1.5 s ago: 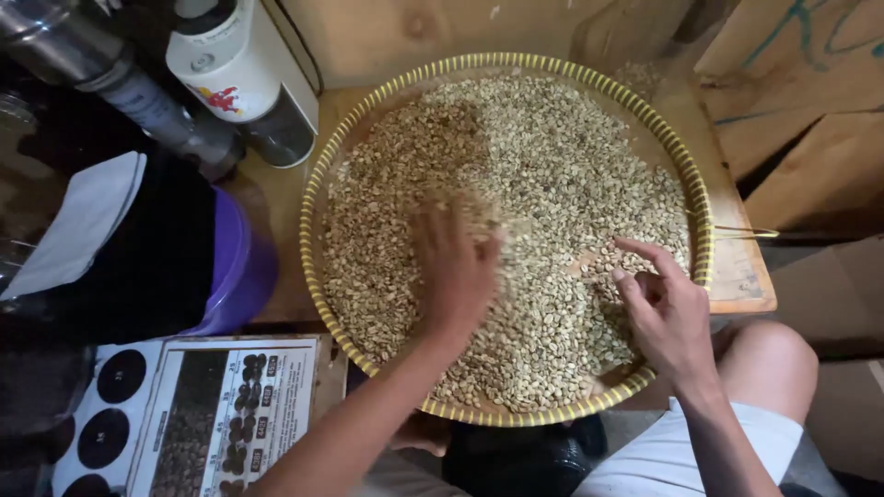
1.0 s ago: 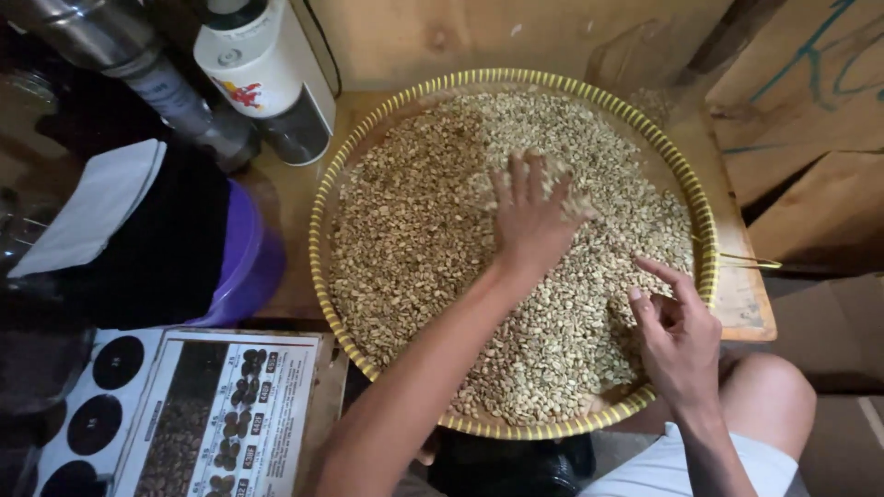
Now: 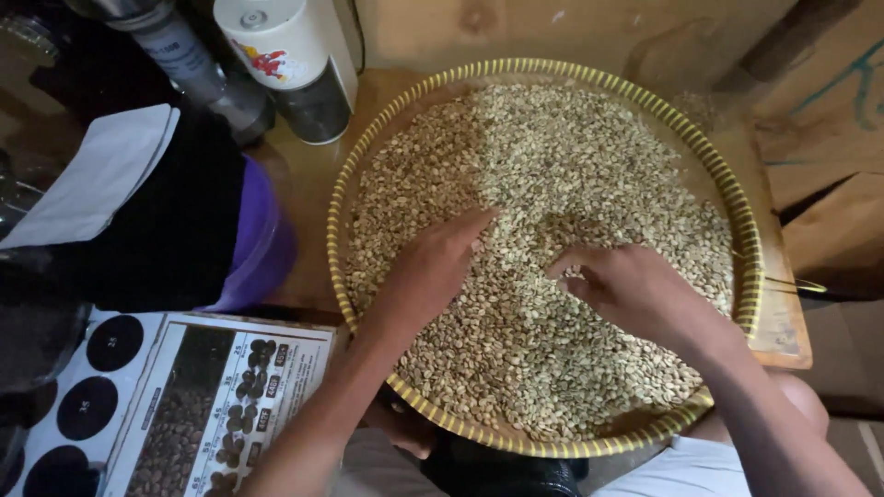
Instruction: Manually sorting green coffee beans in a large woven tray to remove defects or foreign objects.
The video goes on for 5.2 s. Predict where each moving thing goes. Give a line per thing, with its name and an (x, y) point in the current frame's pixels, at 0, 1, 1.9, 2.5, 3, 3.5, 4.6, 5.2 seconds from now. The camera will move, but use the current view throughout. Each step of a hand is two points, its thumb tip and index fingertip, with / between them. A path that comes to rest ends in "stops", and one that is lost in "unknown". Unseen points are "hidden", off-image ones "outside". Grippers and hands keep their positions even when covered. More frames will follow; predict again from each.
green coffee beans: (539, 258) (523, 245) (526, 244) (529, 246) stops
left hand: (472, 240)/(494, 205) (489, 285)/(492, 274) (490, 287)/(486, 275) (484, 289)/(490, 257) (483, 277)/(487, 251) (483, 277)/(484, 257) (424, 228)/(425, 231) (462, 232)/(483, 214)
right hand: (572, 285)/(558, 277) (518, 294)/(506, 283) (529, 274)/(514, 266) (535, 262)/(530, 246) (557, 309)/(535, 281) (528, 283)/(518, 273) (520, 263)/(513, 256) (536, 253)/(525, 242)

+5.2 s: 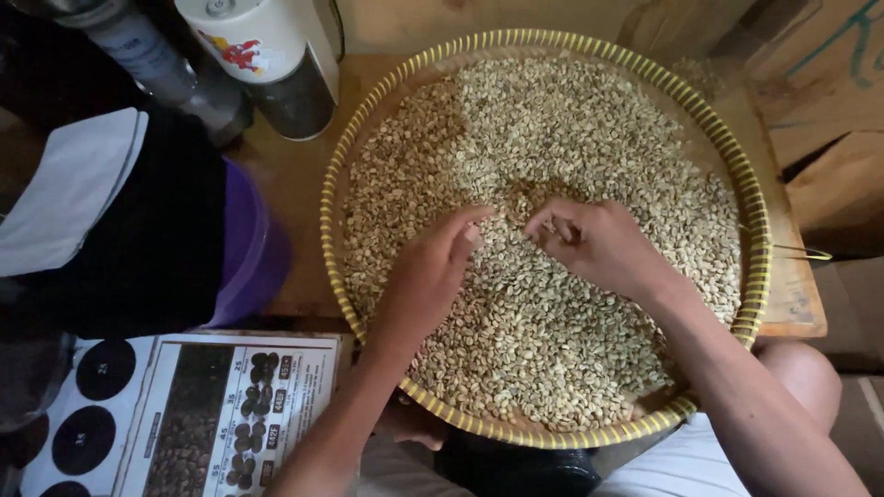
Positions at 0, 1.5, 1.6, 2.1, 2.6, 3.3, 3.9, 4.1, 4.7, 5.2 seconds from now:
left hand: (469, 228)/(490, 205) (476, 231)/(494, 264) (500, 281)/(506, 316) (449, 217)/(467, 214) (490, 274)/(491, 257) (475, 270)/(475, 266) (476, 267)/(476, 266) (474, 267)/(475, 265) (477, 265)/(477, 265) (491, 273)/(484, 271)
right hand: (546, 242)/(534, 231) (525, 261)/(528, 253) (526, 241)/(524, 229) (539, 263)/(523, 247) (532, 296)/(524, 279) (530, 342)/(505, 342) (522, 350)/(507, 349) (524, 336)/(507, 338) (528, 288)/(528, 307) (540, 253)/(552, 277)

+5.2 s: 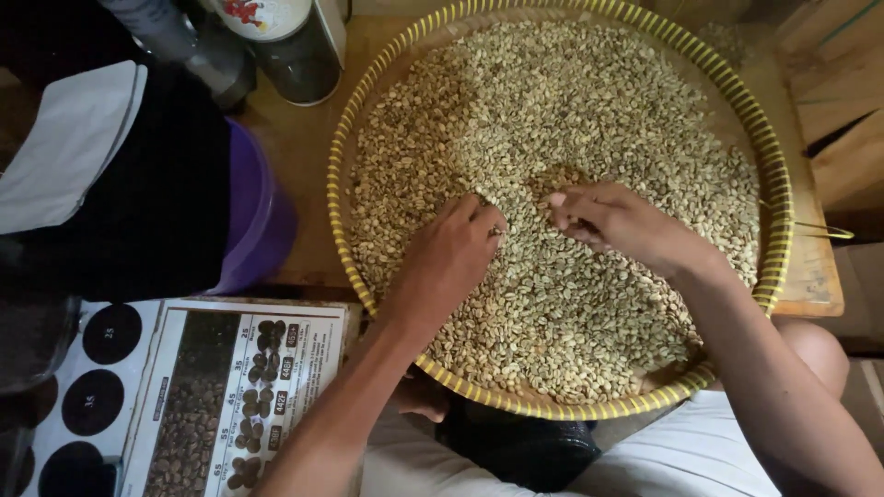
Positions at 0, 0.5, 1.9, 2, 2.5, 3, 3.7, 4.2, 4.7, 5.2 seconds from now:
left hand: (502, 245)/(494, 242) (524, 267)/(519, 259) (512, 261)/(512, 258) (512, 262)/(514, 255) (533, 271)/(534, 276) (550, 277)/(553, 284) (546, 288)/(551, 282) (542, 285)/(545, 275) (560, 305)/(561, 298) (516, 249)/(527, 239)
right hand: (555, 224)/(566, 249) (570, 301)/(567, 287) (672, 276)/(679, 298) (703, 249)/(703, 273) (631, 273)/(602, 271) (630, 268)/(615, 267) (629, 270)/(612, 267) (626, 280)/(622, 261) (625, 282)/(619, 269) (626, 278)/(628, 253)

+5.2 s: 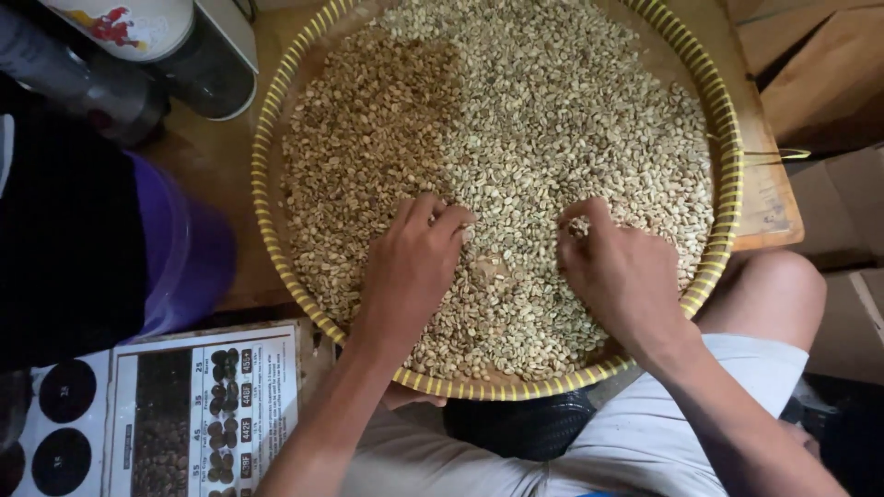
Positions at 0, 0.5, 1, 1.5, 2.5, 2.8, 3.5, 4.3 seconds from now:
left hand: (455, 231)/(464, 219) (495, 277)/(482, 248) (472, 243)/(469, 231) (501, 292)/(488, 253) (495, 272)/(489, 249) (444, 230)/(461, 226) (496, 268)/(486, 227) (474, 252)/(490, 220)
right hand: (572, 242)/(572, 216) (577, 285)/(577, 262) (573, 259)/(570, 231) (540, 344)/(544, 309) (588, 246)/(574, 218) (606, 242)/(608, 202) (575, 281)/(556, 257) (578, 281)/(551, 266)

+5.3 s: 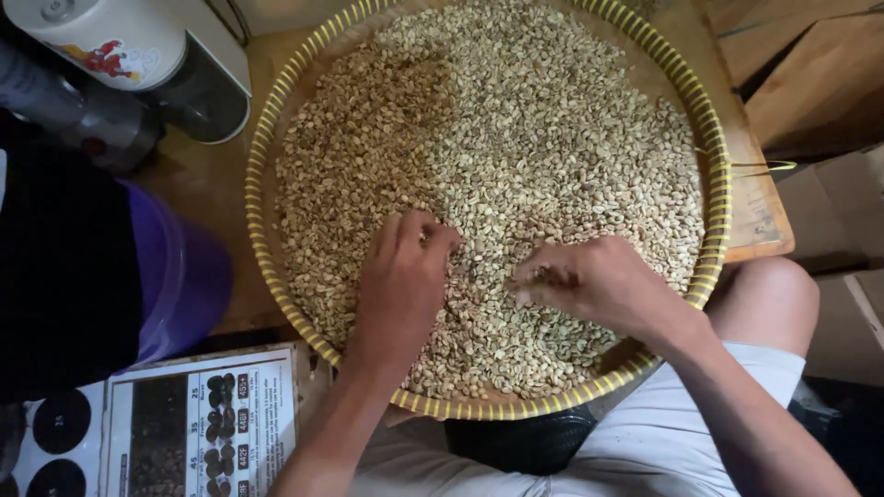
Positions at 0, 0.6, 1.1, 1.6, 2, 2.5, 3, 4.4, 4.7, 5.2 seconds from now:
left hand: (450, 251)/(448, 242) (463, 255)/(466, 241) (471, 276)/(471, 255) (489, 304)/(478, 273) (483, 275)/(477, 259) (508, 306)/(493, 299) (500, 302)/(491, 295) (475, 274)/(478, 272) (490, 280)/(493, 282) (488, 288)/(494, 274)
right hand: (523, 299)/(519, 279) (589, 294)/(575, 274) (569, 348)/(567, 300) (584, 297)/(581, 271) (621, 298)/(604, 274) (582, 317)/(566, 303) (595, 320)/(574, 305) (580, 307)/(556, 282) (576, 327)/(546, 312) (604, 288)/(586, 250)

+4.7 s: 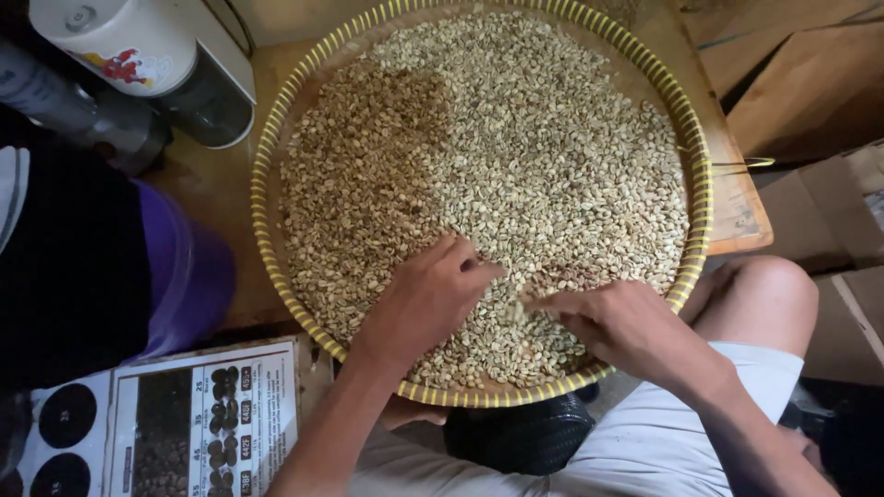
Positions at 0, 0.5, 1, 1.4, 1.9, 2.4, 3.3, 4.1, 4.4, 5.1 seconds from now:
left hand: (484, 276)/(486, 278) (482, 283)/(487, 270) (489, 284)/(481, 272) (485, 285)/(480, 272) (459, 255)/(455, 246) (477, 276)/(475, 266) (464, 257)/(461, 248) (460, 250)/(458, 241) (457, 245)/(452, 234) (527, 214)/(473, 153)
right hand: (568, 320)/(538, 307) (594, 282)/(576, 246) (582, 281)/(565, 267) (579, 281)/(560, 263) (567, 285)/(543, 269) (582, 287)/(557, 264) (591, 262)/(571, 235) (550, 222)/(534, 217) (545, 235)/(529, 225) (574, 168)/(568, 168)

